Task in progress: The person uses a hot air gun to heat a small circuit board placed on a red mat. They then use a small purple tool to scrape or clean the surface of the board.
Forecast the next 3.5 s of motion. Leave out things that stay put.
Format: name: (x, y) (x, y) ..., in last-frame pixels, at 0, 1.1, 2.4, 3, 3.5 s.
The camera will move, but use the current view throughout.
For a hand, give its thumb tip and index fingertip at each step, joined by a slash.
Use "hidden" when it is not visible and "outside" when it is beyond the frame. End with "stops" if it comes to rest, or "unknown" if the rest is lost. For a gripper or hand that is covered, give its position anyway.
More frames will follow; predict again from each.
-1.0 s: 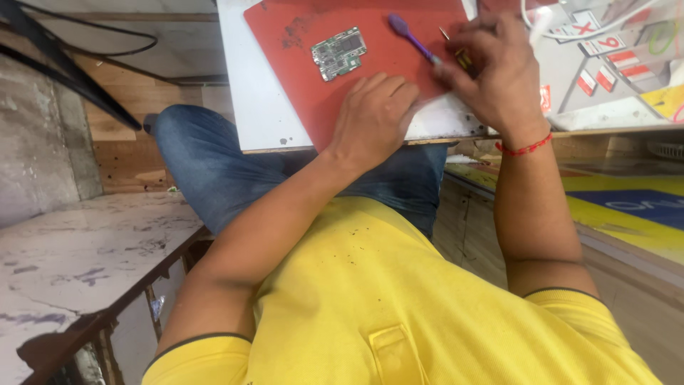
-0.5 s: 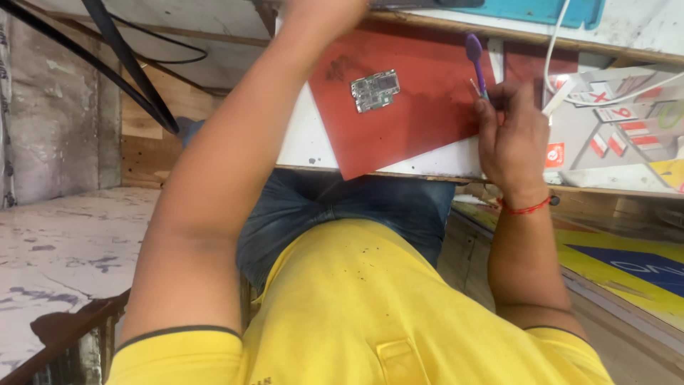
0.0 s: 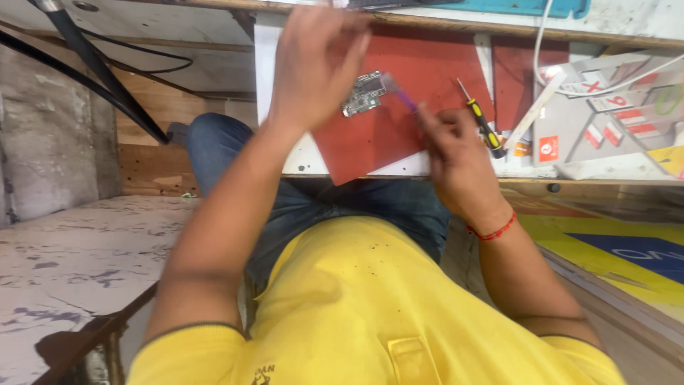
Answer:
purple cleaning brush: (406, 101) (375, 108) (391, 89) (390, 97) (407, 94)
left hand: (377, 24)/(370, 8) (360, 115)/(346, 82) (354, 122)/(337, 86) (359, 118)/(340, 88) (364, 120)/(345, 91)
right hand: (429, 144)/(417, 110) (395, 140)/(382, 113) (409, 134)/(390, 103) (411, 146)/(388, 114) (424, 152)/(401, 108)

